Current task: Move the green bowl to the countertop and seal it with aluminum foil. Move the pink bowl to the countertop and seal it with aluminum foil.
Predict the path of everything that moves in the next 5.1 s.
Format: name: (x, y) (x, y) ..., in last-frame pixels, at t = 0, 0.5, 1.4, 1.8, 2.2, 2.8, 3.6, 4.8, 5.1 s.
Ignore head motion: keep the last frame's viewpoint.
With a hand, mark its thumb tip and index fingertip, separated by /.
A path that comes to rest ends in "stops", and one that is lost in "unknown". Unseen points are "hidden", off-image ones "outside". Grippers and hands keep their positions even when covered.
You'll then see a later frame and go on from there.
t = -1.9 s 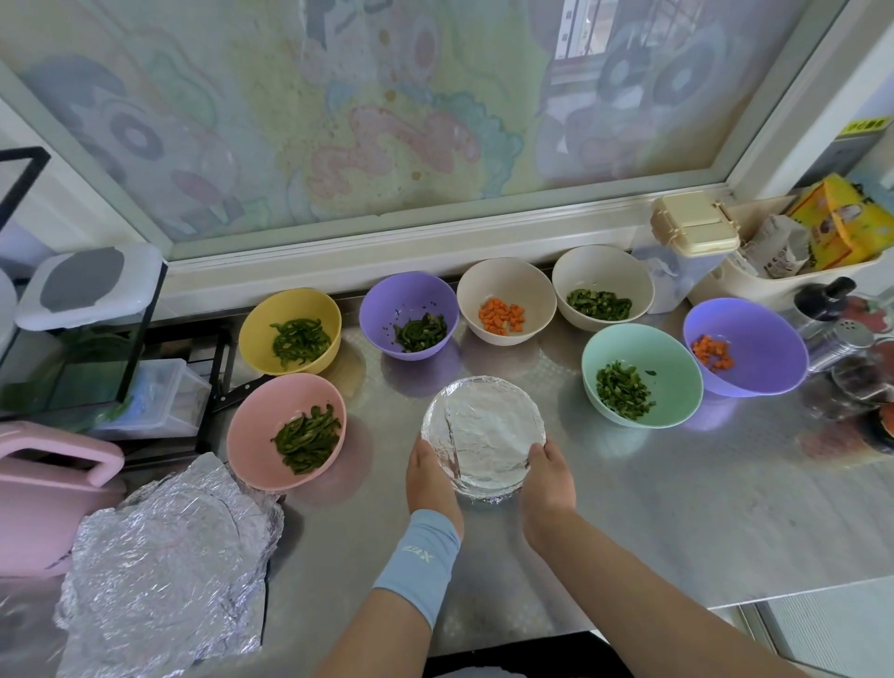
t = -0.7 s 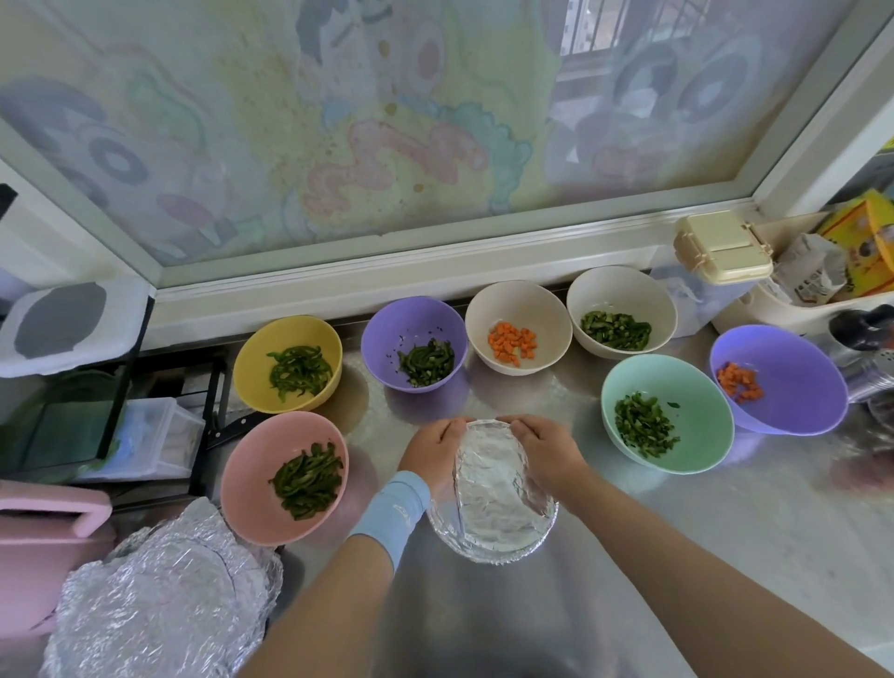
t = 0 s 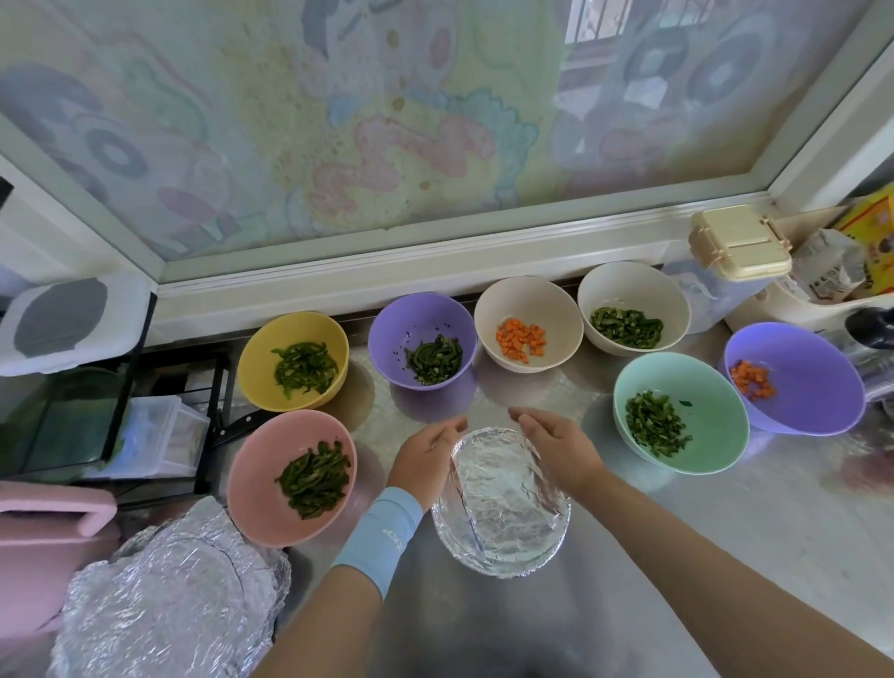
foil-covered green bowl: (501, 502) (498, 508) (482, 517) (464, 525) (464, 525) (464, 525) (456, 549) (374, 516) (374, 516)
pink bowl of green peppers: (292, 478) (292, 478) (292, 478) (292, 478) (284, 482) (464, 416) (473, 461) (542, 469) (538, 469)
left hand: (452, 431)/(471, 423) (454, 443)/(477, 439) (399, 468)/(405, 486) (254, 472)/(247, 441) (233, 487)/(234, 472) (348, 412)/(376, 431) (381, 494)/(392, 498) (496, 454)/(493, 454) (491, 450)/(476, 425)
right hand: (521, 420)/(507, 412) (544, 452)/(522, 442) (524, 464)/(513, 468) (363, 440)/(360, 418) (336, 473)/(348, 453) (535, 403)/(526, 420) (531, 459)/(516, 476) (604, 490)/(588, 498) (587, 459)/(588, 442)

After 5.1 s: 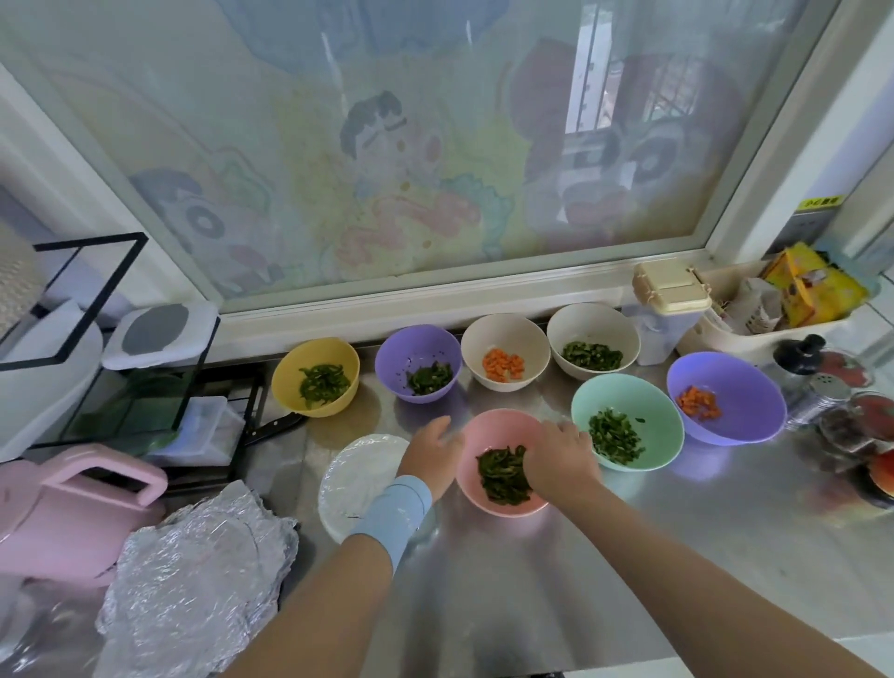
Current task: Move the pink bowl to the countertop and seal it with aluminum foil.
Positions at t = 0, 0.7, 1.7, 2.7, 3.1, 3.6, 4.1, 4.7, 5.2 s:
foil-covered green bowl: (366, 486) (362, 489) (266, 463) (276, 464) stops
pink bowl of green peppers: (504, 463) (510, 459) (510, 459) (485, 494) (466, 509) stops
aluminum foil sheet: (200, 576) (200, 576) (200, 576) (200, 576) (200, 576) (200, 576) (194, 584) (238, 534) (411, 462)
left hand: (460, 436)/(452, 420) (318, 485)/(330, 492) (223, 458)/(226, 442) (440, 473)/(438, 472) (397, 483)/(393, 485) (209, 539)/(221, 530) (158, 619)/(147, 582) (172, 514)/(170, 485) (342, 455)/(348, 475)
right hand: (539, 448)/(544, 439) (407, 467)/(403, 464) (312, 455)/(326, 431) (522, 473)/(513, 447) (473, 468)/(467, 437) (278, 527)/(275, 520) (216, 567)/(237, 542) (263, 508)/(269, 490) (446, 457)/(455, 447)

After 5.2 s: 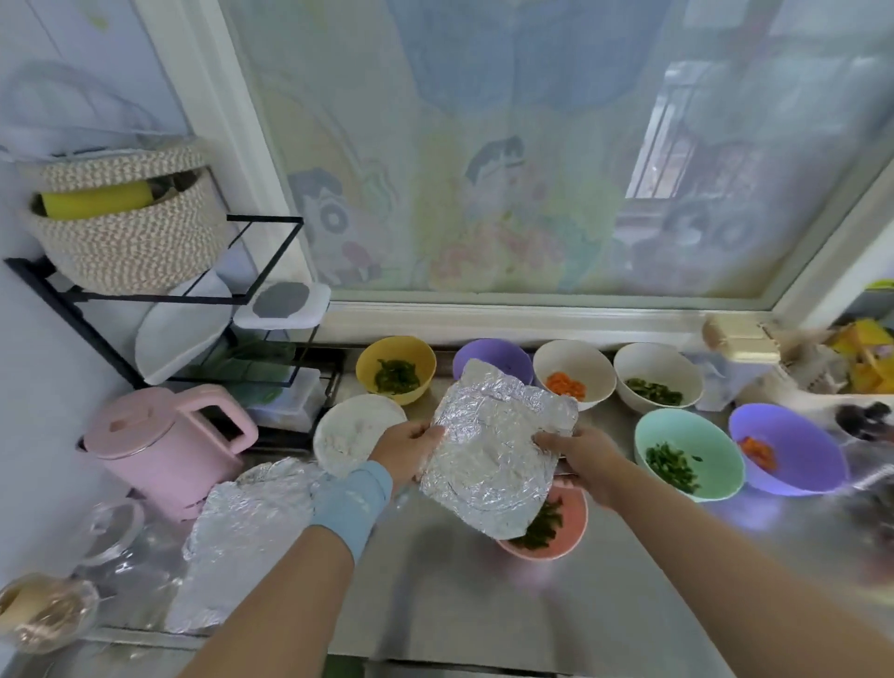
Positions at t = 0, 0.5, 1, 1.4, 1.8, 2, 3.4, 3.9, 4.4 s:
aluminum foil sheet: (494, 447) (536, 497) (529, 509) (526, 507) (532, 512) (532, 514) (534, 522) (534, 526) (540, 514)
left hand: (442, 426)/(443, 445) (497, 492)/(478, 494) (509, 475)/(515, 436) (508, 481)/(508, 438) (524, 479)/(531, 443) (532, 467)/(533, 444) (516, 470)/(548, 446) (526, 456)/(540, 456) (501, 467)/(520, 432)
right hand: (532, 445)/(538, 439) (577, 475)/(581, 473) (560, 483)/(594, 440) (545, 486)/(563, 450) (551, 484)/(556, 456) (544, 481)/(551, 452) (559, 492)/(560, 454) (557, 483)/(552, 456) (573, 482)/(567, 463)

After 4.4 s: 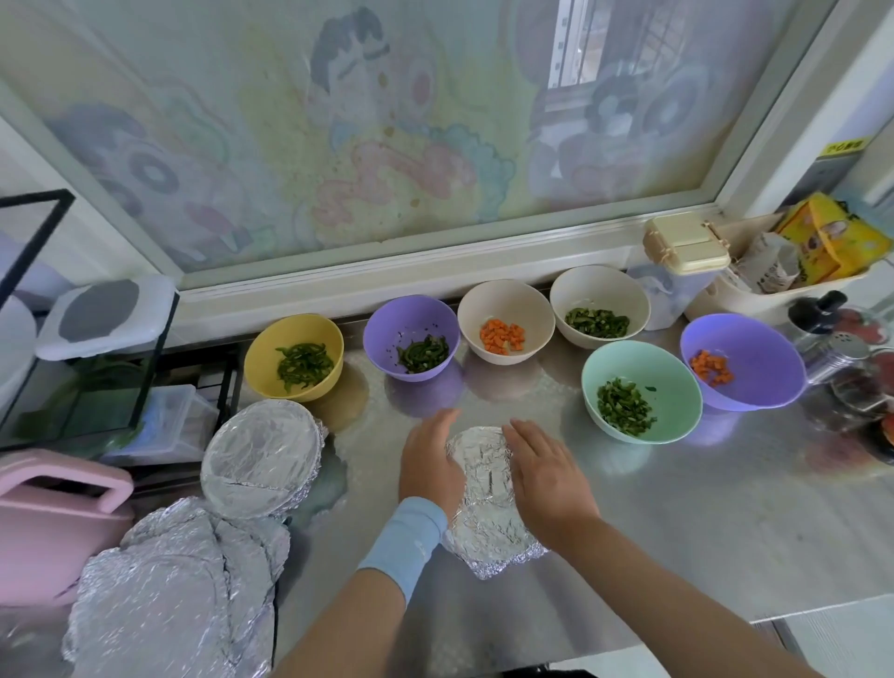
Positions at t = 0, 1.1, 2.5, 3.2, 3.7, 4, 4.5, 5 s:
pink bowl of green peppers: (487, 500) (495, 501) (506, 500) (504, 507) (491, 502) (489, 501) stops
aluminum foil sheet: (487, 500) (491, 500) (507, 498) (505, 506) (491, 500) (488, 500) stops
left hand: (434, 459)/(451, 410) (487, 437)/(504, 423) (487, 437)/(501, 428) (503, 432)/(519, 430) (445, 440)/(458, 420) (471, 439)/(489, 424) (467, 433)/(475, 427) (466, 429)/(475, 426)
right hand: (517, 461)/(509, 435) (518, 476)/(535, 434) (530, 440)/(514, 426) (543, 461)/(542, 433) (536, 425)/(529, 402) (517, 449)/(512, 425) (483, 432)/(477, 427) (480, 431)/(477, 430)

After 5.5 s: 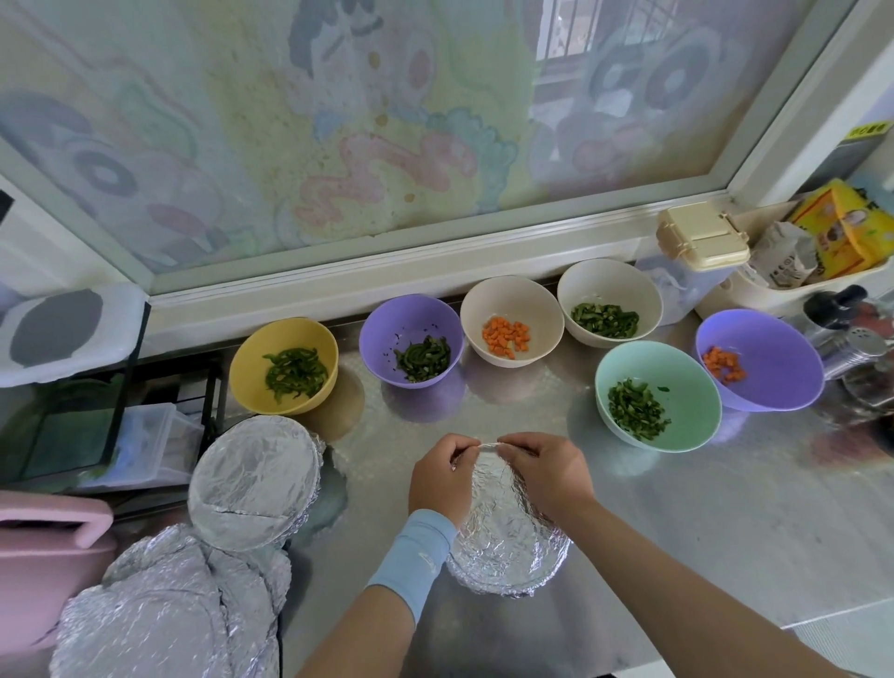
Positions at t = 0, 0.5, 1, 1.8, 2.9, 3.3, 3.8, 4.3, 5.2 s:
pink bowl of green peppers: (504, 521) (505, 527) (509, 530) (519, 531) (516, 524) (515, 530) (514, 527) (517, 523) (522, 526)
aluminum foil sheet: (504, 520) (505, 526) (509, 529) (519, 530) (516, 523) (515, 529) (514, 526) (517, 521) (522, 525)
left hand: (471, 449)/(480, 448) (488, 447)/(496, 445) (478, 450)/(494, 447) (487, 455)/(501, 446) (471, 455)/(484, 450) (493, 450)/(498, 450) (489, 451)/(502, 442) (481, 447)/(485, 452) (503, 444)/(508, 445)
right hand: (498, 446)/(498, 442) (502, 450)/(503, 450) (514, 457)/(508, 453) (514, 455)/(512, 449) (518, 455)/(515, 443) (515, 455)/(511, 451) (511, 451)/(507, 449) (519, 453)/(518, 440) (521, 450)/(524, 448)

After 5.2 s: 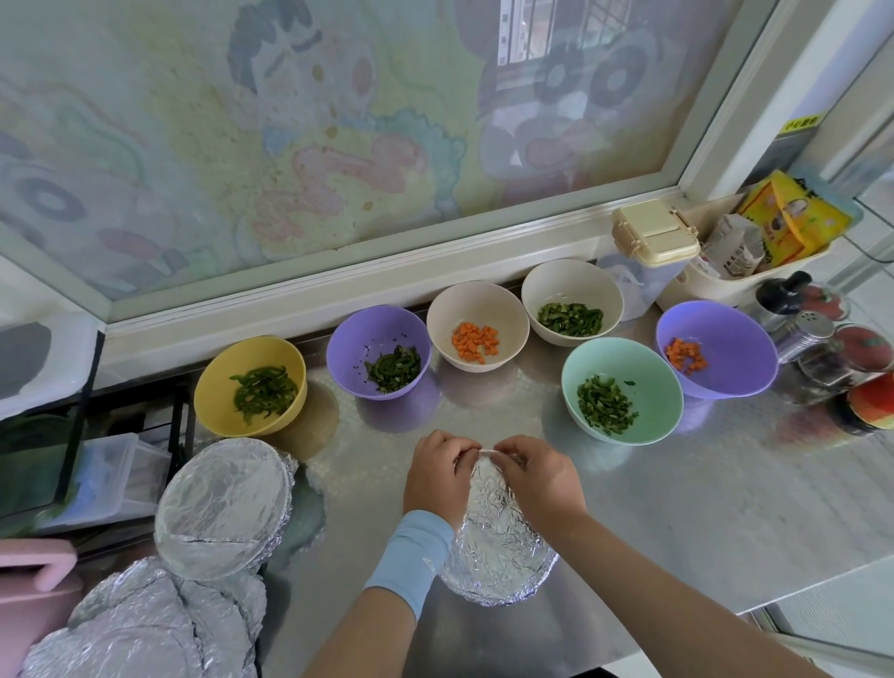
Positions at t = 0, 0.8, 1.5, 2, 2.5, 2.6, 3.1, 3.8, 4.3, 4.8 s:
right hand: (492, 454)/(494, 452) (497, 446)/(492, 448) (494, 448)/(492, 449) (504, 447)/(496, 447) (500, 448)/(495, 449) (499, 448)/(494, 451) (499, 453)/(497, 452) (511, 463)/(500, 450) (499, 450)/(493, 439) (506, 449)/(502, 449)

